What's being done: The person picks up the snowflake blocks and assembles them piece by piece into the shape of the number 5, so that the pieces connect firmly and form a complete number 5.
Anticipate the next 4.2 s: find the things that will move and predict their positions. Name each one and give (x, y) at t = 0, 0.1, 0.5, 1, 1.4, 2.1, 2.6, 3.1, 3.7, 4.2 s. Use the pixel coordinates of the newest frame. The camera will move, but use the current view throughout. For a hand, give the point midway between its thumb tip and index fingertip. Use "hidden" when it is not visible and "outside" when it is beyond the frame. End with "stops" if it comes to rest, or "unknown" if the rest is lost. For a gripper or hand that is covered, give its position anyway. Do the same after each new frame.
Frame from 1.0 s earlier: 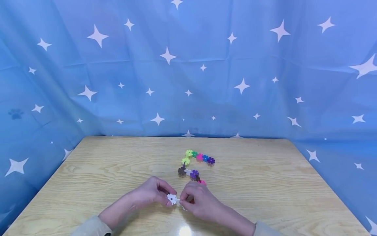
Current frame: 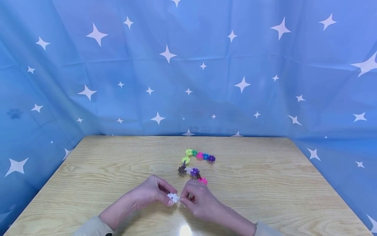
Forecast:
left hand: (178, 199) (178, 199) (177, 200) (178, 197) (180, 197) (174, 193) (174, 175) (183, 157) (189, 158) (191, 158)
right hand: (186, 202) (186, 201) (185, 202) (185, 200) (186, 199) (188, 205) (189, 206) (198, 208) (203, 208) (203, 208)

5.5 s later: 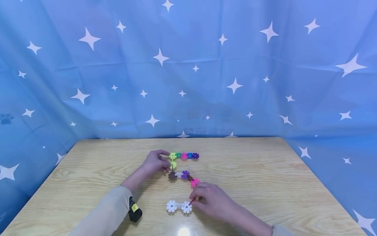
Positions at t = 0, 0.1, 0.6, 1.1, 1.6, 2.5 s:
left hand: (174, 160) (172, 158) (179, 152) (178, 154) (175, 153) (172, 152)
right hand: (196, 203) (195, 206) (192, 211) (190, 209) (187, 207) (188, 205)

